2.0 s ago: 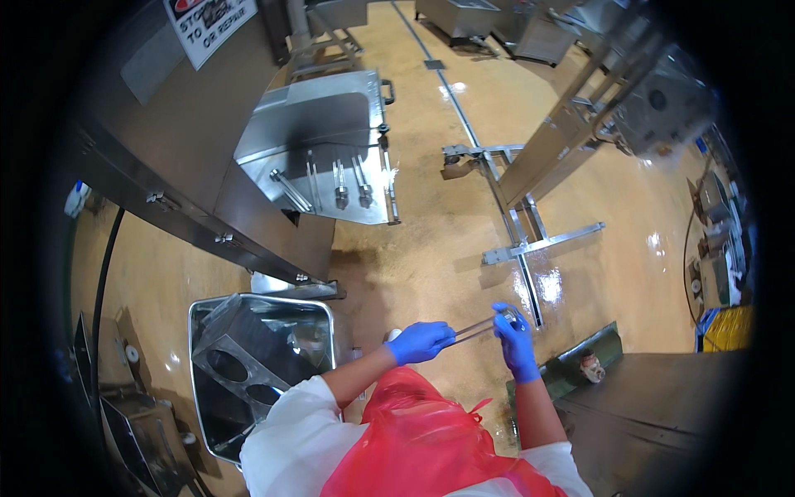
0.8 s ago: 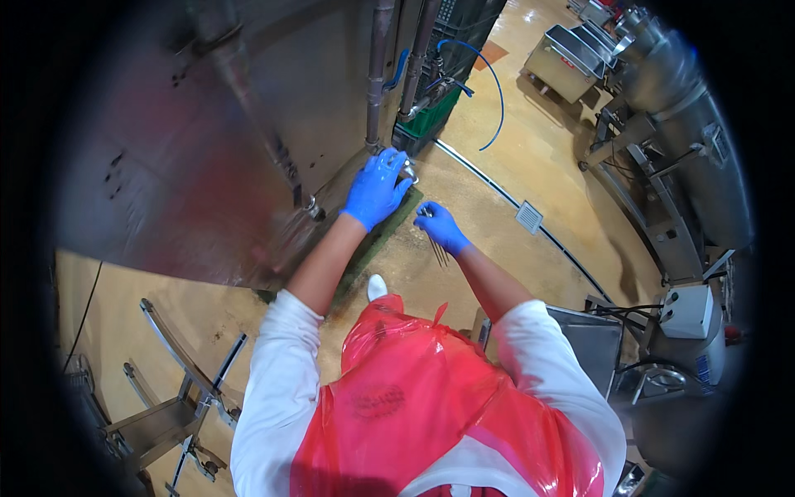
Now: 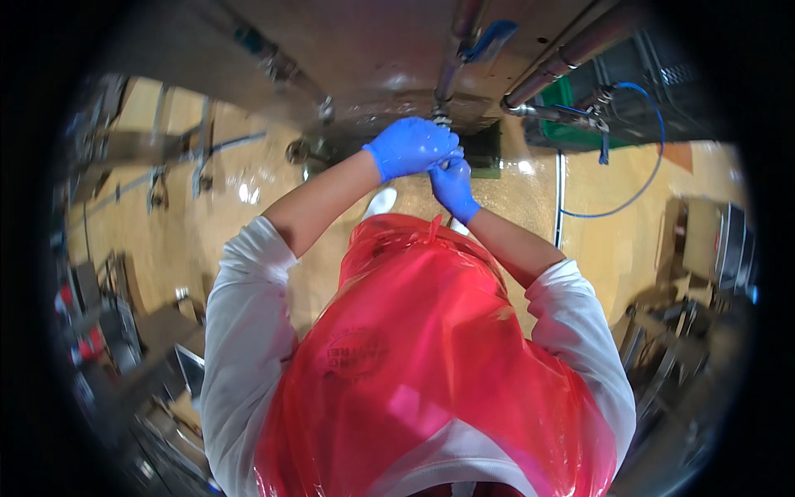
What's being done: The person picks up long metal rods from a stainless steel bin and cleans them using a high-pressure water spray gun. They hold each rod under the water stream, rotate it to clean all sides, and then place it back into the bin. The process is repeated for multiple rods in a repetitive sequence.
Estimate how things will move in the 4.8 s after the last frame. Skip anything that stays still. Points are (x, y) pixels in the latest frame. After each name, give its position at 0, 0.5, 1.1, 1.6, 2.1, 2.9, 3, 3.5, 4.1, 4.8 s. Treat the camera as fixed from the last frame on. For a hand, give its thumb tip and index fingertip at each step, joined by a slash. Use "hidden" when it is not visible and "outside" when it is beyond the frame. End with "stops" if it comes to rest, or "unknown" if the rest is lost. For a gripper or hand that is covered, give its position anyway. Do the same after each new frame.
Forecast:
multi-pronged metal nozzle: (445, 164) (440, 172) (459, 193) (452, 205) (480, 211) (523, 208) (490, 211) (499, 195) (522, 177) (548, 126)
thin blue hose: (661, 143) (661, 143) (661, 143) (661, 143) (661, 143) (661, 143) (661, 143) (661, 143) (661, 143) (659, 164)
dark blue valve lever: hidden hidden hidden (570, 111) (570, 111) (570, 111) (570, 111) (570, 111) (570, 111) (553, 106)
left hand: (451, 157)/(443, 151) (438, 149)/(441, 141) (431, 144)/(443, 128) (449, 213)/(444, 205) (476, 222)/(469, 216) (532, 209)/(522, 201) (528, 200)/(516, 198) (553, 204)/(547, 203) (540, 181)/(528, 179) (548, 129)/(541, 123)
right hand: (426, 163)/(429, 165) (421, 151)/(420, 150) (460, 178)/(458, 168) (461, 192)/(468, 195) (481, 197)/(489, 211) (531, 210)/(544, 203) (533, 187)/(532, 199) (563, 176)/(558, 195) (552, 213)/(559, 193) (587, 237)/(589, 232)

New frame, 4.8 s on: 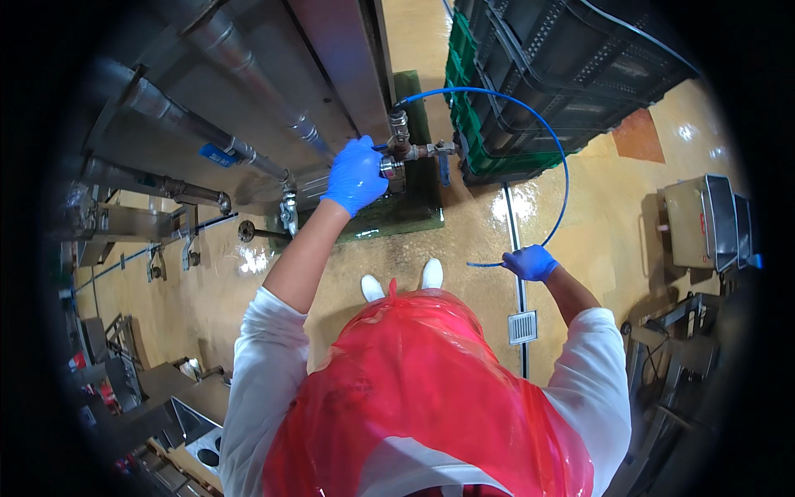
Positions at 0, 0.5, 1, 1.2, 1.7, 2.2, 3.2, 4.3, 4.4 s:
multi-pronged metal nozzle: (385, 168) (404, 171) (311, 285) (299, 284) (294, 281) (290, 284) (286, 289) (267, 296) (265, 295)
thin blue hose: (563, 159) (546, 136) (504, 162) (465, 209) (460, 230) (447, 235) (436, 250) (505, 191) (502, 193)
dark blue valve lever: (379, 148) (398, 153) hidden hidden hidden hidden hidden hidden hidden
left hand: (384, 171)/(377, 167) (420, 171)/(410, 153) (290, 271)/(301, 269) (272, 278)/(281, 271) (266, 274)/(276, 266) (261, 279)/(272, 271) (263, 279)/(274, 270) (238, 292)/(248, 283) (238, 292)/(248, 282)
right hand: (505, 266)/(509, 261) (479, 250)/(484, 247) (416, 268)/(420, 266) (370, 301)/(372, 297) (363, 306)/(363, 305) (350, 292)/(356, 291) (333, 301)/(339, 298) (405, 271)/(413, 271) (401, 273)/(408, 273)

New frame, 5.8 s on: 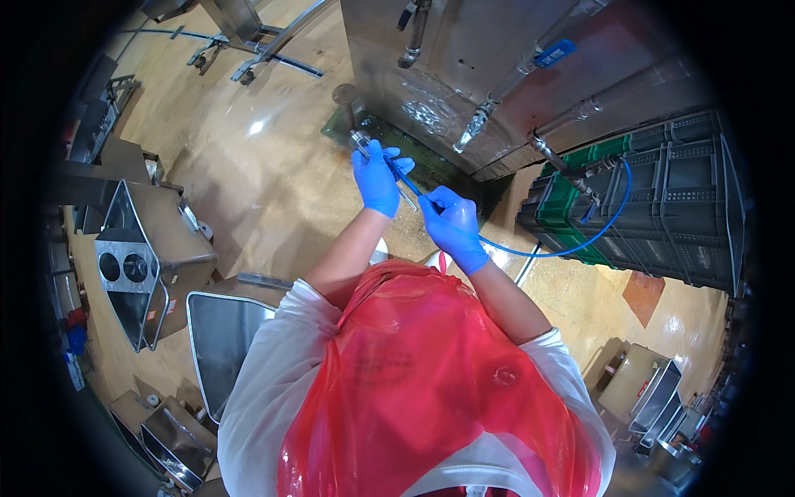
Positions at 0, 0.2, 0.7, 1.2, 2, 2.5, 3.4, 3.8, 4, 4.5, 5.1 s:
multi-pronged metal nozzle: (379, 162) (380, 162) (362, 154) (371, 158) (374, 162) (386, 164) (379, 161) (374, 166) (372, 164) (374, 165) (379, 163)
thin blue hose: (569, 250) (569, 250) (599, 258) (588, 259) (574, 262) (568, 252) (589, 259) (587, 258) (585, 255) (571, 256) (573, 257)
left hand: (377, 141)/(376, 145) (376, 139)/(374, 143) (337, 131)/(350, 130) (352, 133)/(360, 133) (367, 141)/(371, 143) (381, 143)/(384, 145) (361, 133)/(367, 136) (358, 139)/(361, 143) (354, 139)/(359, 144) (364, 138)/(367, 142) (372, 140)/(373, 144)
right hand: (424, 200)/(429, 204) (425, 199)/(430, 203) (488, 239)/(490, 243) (457, 237)/(460, 240) (432, 212)/(437, 215) (426, 194)/(431, 199) (464, 240)/(466, 241) (454, 240)/(456, 240) (452, 237)/(455, 238) (438, 215)/(441, 219) (426, 207)/(433, 210)

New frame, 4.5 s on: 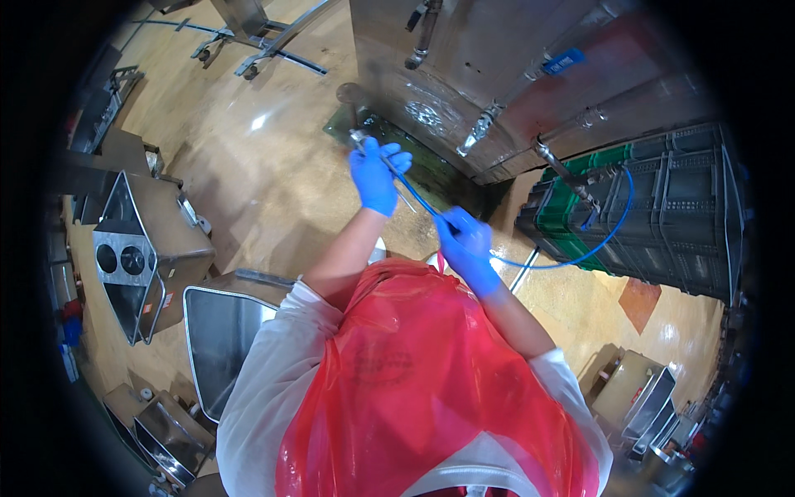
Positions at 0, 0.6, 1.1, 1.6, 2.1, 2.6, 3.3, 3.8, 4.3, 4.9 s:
multi-pronged metal nozzle: (378, 165) (382, 164) (367, 161) (371, 157) (369, 158) (384, 158) (352, 157) (575, 171) (504, 202) (452, 157)
thin blue hose: (571, 262) (574, 263) (604, 269) (588, 268) (585, 264) (571, 261) (606, 270) (636, 279) (644, 242) (644, 242)
left hand: (368, 137)/(371, 142) (376, 140)/(377, 144) (347, 134)/(356, 134) (353, 127)/(362, 130) (350, 131)/(356, 135) (379, 138)/(383, 142) (343, 134)/(358, 137) (569, 183)/(565, 163) (511, 218)/(500, 200) (466, 139)/(483, 130)
right hand: (440, 218)/(443, 221) (428, 209)/(435, 213) (494, 245)/(497, 251) (463, 244)/(466, 246) (455, 237)/(458, 239) (430, 201)/(436, 205) (451, 221)/(453, 218) (539, 290)/(538, 291) (513, 234)/(514, 221) (437, 155)/(441, 147)

